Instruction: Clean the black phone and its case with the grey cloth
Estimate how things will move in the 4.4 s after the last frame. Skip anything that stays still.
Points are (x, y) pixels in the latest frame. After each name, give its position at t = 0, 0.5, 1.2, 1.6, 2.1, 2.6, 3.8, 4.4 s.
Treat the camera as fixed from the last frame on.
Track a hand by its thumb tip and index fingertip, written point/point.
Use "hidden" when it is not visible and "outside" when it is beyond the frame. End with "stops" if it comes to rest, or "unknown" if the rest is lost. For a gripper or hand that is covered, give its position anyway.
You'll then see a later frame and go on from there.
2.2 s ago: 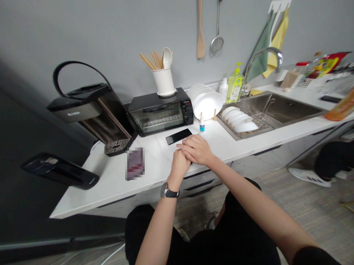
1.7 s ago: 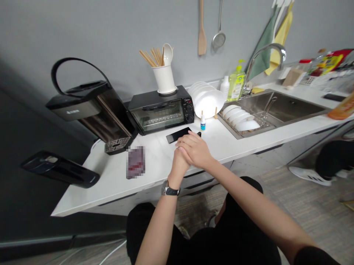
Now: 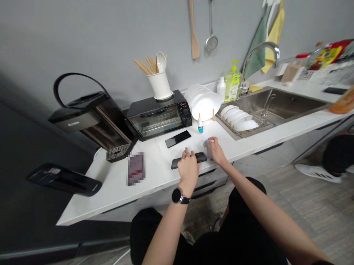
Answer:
grey cloth: (207, 146) (213, 153) (201, 154) (190, 157) (188, 159) (185, 159) (199, 151) (195, 155)
left hand: (197, 161)/(193, 152) (183, 170)/(178, 152) (183, 169)/(178, 152) (182, 170)/(171, 150) (179, 170)/(172, 152) (180, 170)/(173, 152) (188, 171)/(176, 150) (185, 165)/(180, 149)
right hand: (211, 138)/(209, 143) (197, 159)/(193, 153) (182, 169)/(182, 153) (182, 177)/(177, 163) (170, 180)/(174, 161) (173, 179)/(175, 162) (194, 165)/(192, 152) (202, 158)/(196, 151)

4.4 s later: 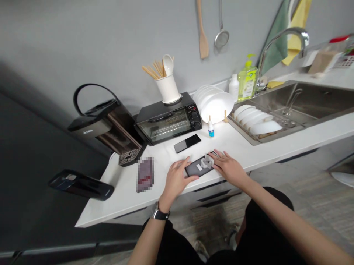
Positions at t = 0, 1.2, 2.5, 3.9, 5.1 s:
grey cloth: (207, 161) (205, 151) (205, 169) (202, 158) (212, 152)
black phone case with oval camera area: (200, 166) (195, 149) stops
black phone with white barcode label: (187, 144) (187, 144) (200, 171) (200, 168) (202, 167)
left hand: (196, 173)/(190, 155) (195, 160)/(195, 164) (193, 184)/(184, 160) (194, 183)/(186, 160) (195, 182)/(186, 159)
right hand: (215, 165)/(208, 157) (209, 153)/(206, 152) (209, 178)/(203, 163) (200, 171)/(200, 157) (207, 170)/(208, 154)

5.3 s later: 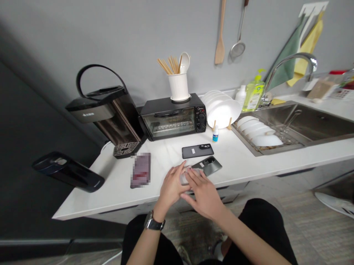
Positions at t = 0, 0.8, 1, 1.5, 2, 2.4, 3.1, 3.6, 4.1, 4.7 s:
grey cloth: (186, 176) (207, 166) (205, 159) (215, 156) (217, 160) (193, 173) (215, 158) (216, 161) (207, 164) (214, 158)
right hand: (186, 190)/(187, 172) (203, 184)/(202, 168) (198, 179)/(200, 162) (207, 172)/(210, 157) (209, 176)/(211, 161) (193, 193)/(192, 174) (208, 173)/(210, 159) (209, 177)/(208, 163) (204, 181)/(203, 166) (208, 170)/(208, 158)

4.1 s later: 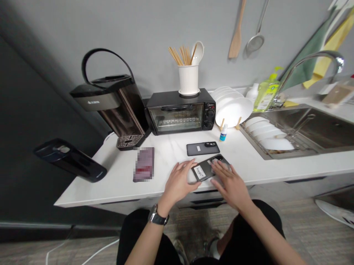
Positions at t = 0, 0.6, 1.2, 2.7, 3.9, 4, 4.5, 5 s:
grey cloth: (213, 163) (220, 157) hidden hidden hidden (191, 173) (198, 170) hidden
right hand: (209, 180)/(208, 165) (214, 169)/(214, 156) (214, 169)/(215, 157) (201, 173)/(202, 160) (207, 167)/(208, 155) (196, 183)/(195, 165) (200, 181)/(199, 165) (202, 170)/(204, 157)

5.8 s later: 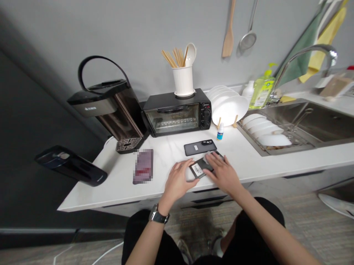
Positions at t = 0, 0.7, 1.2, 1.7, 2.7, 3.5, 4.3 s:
grey cloth: hidden (196, 169) (215, 154) (196, 172) (203, 160) (201, 164) (214, 156)
right hand: (200, 174)/(202, 160) (196, 182)/(196, 164) (204, 173)/(207, 157) (198, 183)/(199, 164) (200, 175)/(203, 157) (197, 178)/(200, 159) (214, 171)/(210, 157)

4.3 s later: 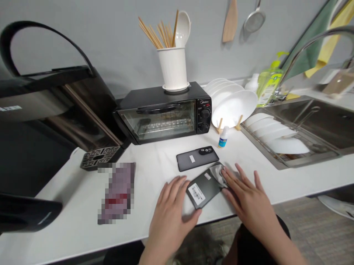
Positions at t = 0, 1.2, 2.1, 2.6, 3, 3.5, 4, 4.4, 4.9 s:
grey cloth: (219, 174) (203, 182) (212, 171) (219, 174) (183, 209) (179, 207) (175, 210) (194, 193) (201, 183)
left hand: (196, 209)/(193, 182) (189, 199)/(192, 195) (192, 199)/(193, 190) (191, 200)/(194, 192) (184, 205)/(189, 200) (183, 202)/(188, 200) (183, 202)/(188, 200) (187, 199)/(189, 193) (189, 198)/(189, 195)
right hand: (220, 196)/(214, 176) (199, 199)/(203, 170) (221, 168)/(214, 165) (221, 168)/(212, 161) (193, 194)/(185, 183) (187, 197)/(179, 187) (186, 199)/(178, 187) (205, 179)/(197, 171) (211, 173)/(203, 165)

